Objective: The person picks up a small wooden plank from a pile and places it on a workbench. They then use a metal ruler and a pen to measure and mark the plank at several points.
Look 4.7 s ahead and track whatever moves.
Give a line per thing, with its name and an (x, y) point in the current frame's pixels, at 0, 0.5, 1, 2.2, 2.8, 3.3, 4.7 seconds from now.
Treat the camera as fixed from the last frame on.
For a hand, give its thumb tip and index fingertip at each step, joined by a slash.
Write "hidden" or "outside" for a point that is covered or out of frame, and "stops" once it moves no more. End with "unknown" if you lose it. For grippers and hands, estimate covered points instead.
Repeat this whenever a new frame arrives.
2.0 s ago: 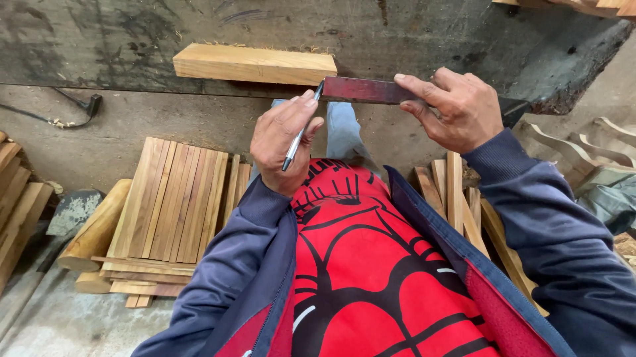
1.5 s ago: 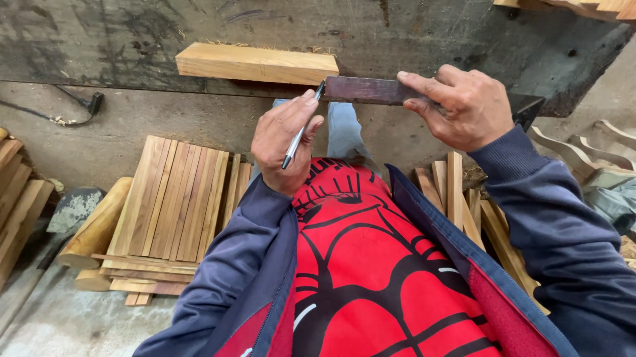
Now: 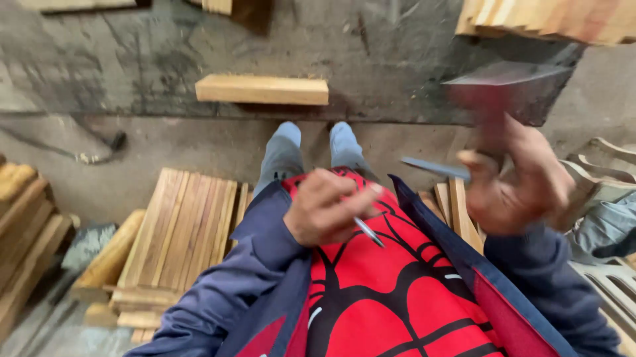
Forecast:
small light wooden plank: (262, 90) (262, 90) (262, 90) (277, 94) (278, 93) (277, 93) (271, 92)
metal try square ruler with black handle: (492, 109) (315, 187) (295, 119) (313, 123) stops
silver and black pen: (364, 228) (308, 215) (370, 169) (346, 110) (347, 110) (347, 109) (343, 149)
left hand: (365, 219)/(373, 193) (320, 198)/(331, 184) (281, 129)/(288, 122) (290, 77)/(291, 69) stops
right hand: (464, 143)/(500, 120) (404, 200)/(371, 211) (426, 168)/(390, 164) (329, 96)/(329, 89) (330, 94)/(330, 88) (329, 97)/(331, 87) (341, 135)/(338, 136)

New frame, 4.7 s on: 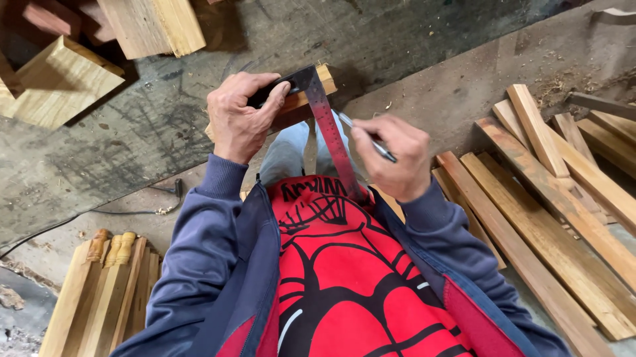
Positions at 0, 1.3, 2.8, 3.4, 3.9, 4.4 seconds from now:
small light wooden plank: (274, 107) (263, 150) (289, 74) stops
metal try square ruler with black handle: (325, 117) (567, 215) (348, 66) (328, 71) (314, 70) (309, 71)
silver and black pen: (368, 139) (465, 261) (468, 24) (462, 12) (435, 16) (416, 16)
left hand: (284, 83)/(280, 77) (379, 205)/(381, 150) (246, 152)/(267, 137) (252, 119)/(268, 119) (244, 119)/(260, 125) (240, 118)/(259, 122)
right hand: (360, 125)/(358, 127) (518, 244)/(537, 226) (434, 27)/(428, 43) (429, 8)/(425, 20) (397, 15)/outside (382, 12)/(382, 1)

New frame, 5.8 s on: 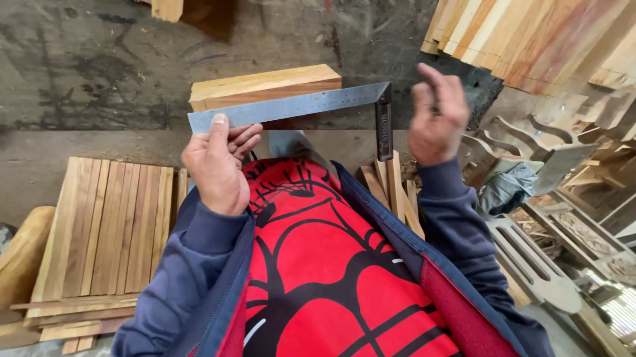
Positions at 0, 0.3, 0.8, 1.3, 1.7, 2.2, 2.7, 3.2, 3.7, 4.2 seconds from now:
small light wooden plank: (266, 86) (266, 86) (266, 86) (266, 86) (266, 86) (266, 86) (266, 86) (266, 86) (266, 86) (276, 76)
metal try square ruler with black handle: (308, 103) (309, 105) (308, 106) (308, 106) (307, 107) (306, 105) (306, 105) (307, 105) (322, 103) (404, 77)
silver and black pen: (436, 102) (423, 101) (396, 102) (395, 99) (393, 98) (391, 96) (392, 96) (398, 93) (404, 94) (414, 146)
left hand: (222, 117)/(232, 125) (223, 118)/(235, 125) (225, 118)/(232, 125) (226, 118)/(233, 126) (226, 118)/(233, 126) (226, 118)/(233, 127) (226, 117)/(232, 126) (226, 117)/(232, 126) (229, 117)/(234, 128) (291, 93)/(294, 69)
right hand: (417, 87)/(418, 68) (439, 82)/(410, 90) (362, 81)/(379, 103) (360, 79)/(379, 99) (358, 77)/(377, 98) (356, 76)/(375, 98) (357, 75)/(376, 97) (367, 73)/(383, 93) (394, 94)/(389, 85) (400, 130)/(400, 123)

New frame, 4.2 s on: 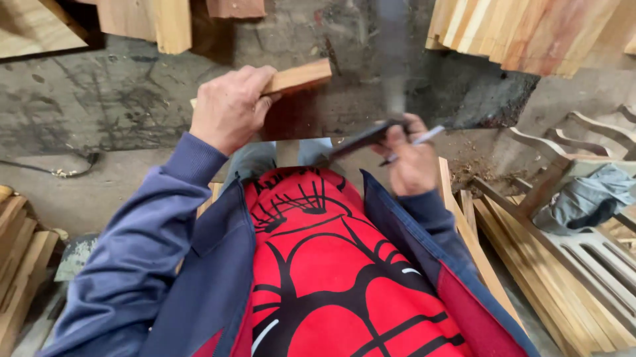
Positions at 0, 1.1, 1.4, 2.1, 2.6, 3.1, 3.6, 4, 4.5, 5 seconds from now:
small light wooden plank: (268, 87) (266, 91) (267, 89) (267, 88) (264, 88) (265, 89) (266, 93) (292, 113) (299, 133) (295, 134)
metal try square ruler with black handle: (395, 74) (301, 44) (301, 42) (301, 42) (300, 39) (302, 40) (301, 41) (346, 89) (335, 129) (325, 137)
silver and black pen: (413, 145) (347, 115) (349, 113) (350, 113) (374, 95) (360, 121) (347, 121) (365, 153) (357, 170) (343, 146)
left hand: (276, 100)/(276, 78) (297, 105)/(306, 85) (300, 105)/(307, 86) (300, 104)/(308, 86) (299, 106)/(305, 86) (298, 106)/(306, 87) (299, 111)/(307, 92) (313, 151)/(303, 103) (315, 153)/(305, 112) (314, 155)/(323, 135)
right hand: (395, 129)/(398, 123) (317, 101)/(319, 99) (317, 99)/(317, 96) (318, 100)/(318, 97) (358, 77)/(361, 70) (343, 107)/(337, 96) (334, 108)/(326, 103) (351, 146)/(351, 138) (340, 169)/(340, 159) (325, 147)/(323, 140)

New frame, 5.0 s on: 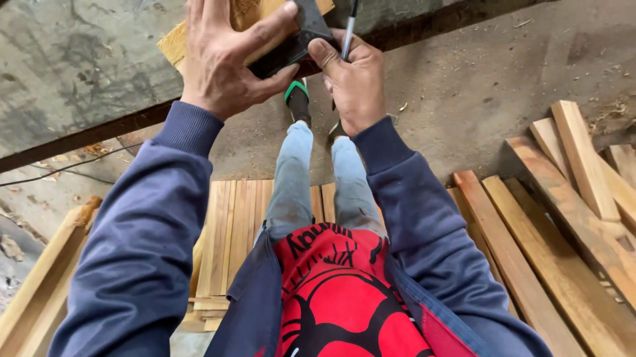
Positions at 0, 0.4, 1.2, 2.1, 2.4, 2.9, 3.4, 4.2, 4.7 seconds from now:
small light wooden plank: (248, 20) (241, 25) (241, 28) (247, 30) (250, 32) (252, 26) (184, 51) stops
metal try square ruler with black handle: (308, 20) (308, 29) (309, 34) outside outside outside (394, 47) (357, 14) (335, 12)
silver and black pen: (349, 35) (349, 37) (350, 41) outside (344, 51) (363, 59) (539, 95) outside outside
left hand: (299, 60)/(291, 5) (293, 59)/(291, 18) (296, 61)/(294, 20) (281, 78)/(276, 21) (283, 78)/(276, 23) (241, 94)/outside (273, 120)/(269, 91) (252, 41)/(271, 26) (248, 36)/(264, 25)
right hand: (313, 41)/(314, 36) (316, 42)/(313, 35) (318, 41)/(312, 35) outside (319, 36)/(321, 42) (345, 54)/(356, 46) (510, 69)/(496, 52) outside outside

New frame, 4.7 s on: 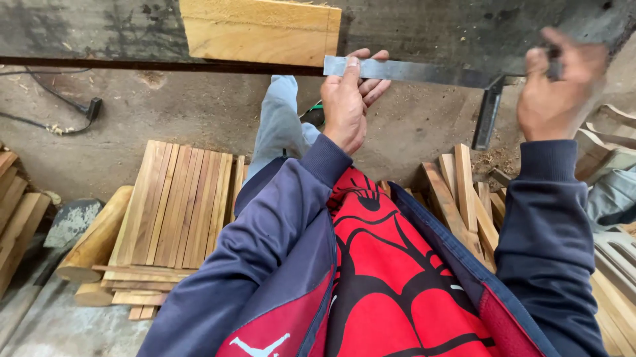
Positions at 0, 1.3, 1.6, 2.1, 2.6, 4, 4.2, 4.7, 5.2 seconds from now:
small light wooden plank: (260, 31) (260, 31) (260, 31) (260, 31) (260, 31) (315, 38) stops
metal try square ruler with black handle: (427, 72) (436, 69) (434, 67) (432, 67) (400, 105) (395, 16) (396, 17) (402, 10) outside
silver and black pen: (553, 61) (386, 55) (386, 54) (385, 53) (510, 94) (397, 105) (398, 104) (442, 43) hidden
left hand: (352, 58)/(367, 55) (354, 56)/(356, 75) (353, 56)/(357, 76) (353, 57)/(357, 75) (335, 68)/(351, 66) (364, 83)/(394, 48) (365, 83)/(395, 47) (360, 85)/(393, 48) (360, 80)/(394, 40)
right hand: (537, 46)/(541, 32) (367, 28)/(383, 51) (367, 27)/(384, 50) (367, 28)/(384, 50) (472, 67)/(470, 68) (378, 81)/(383, 80) (380, 80)/(383, 79) (431, 29)/(440, 13) (399, 89)/(390, 98)

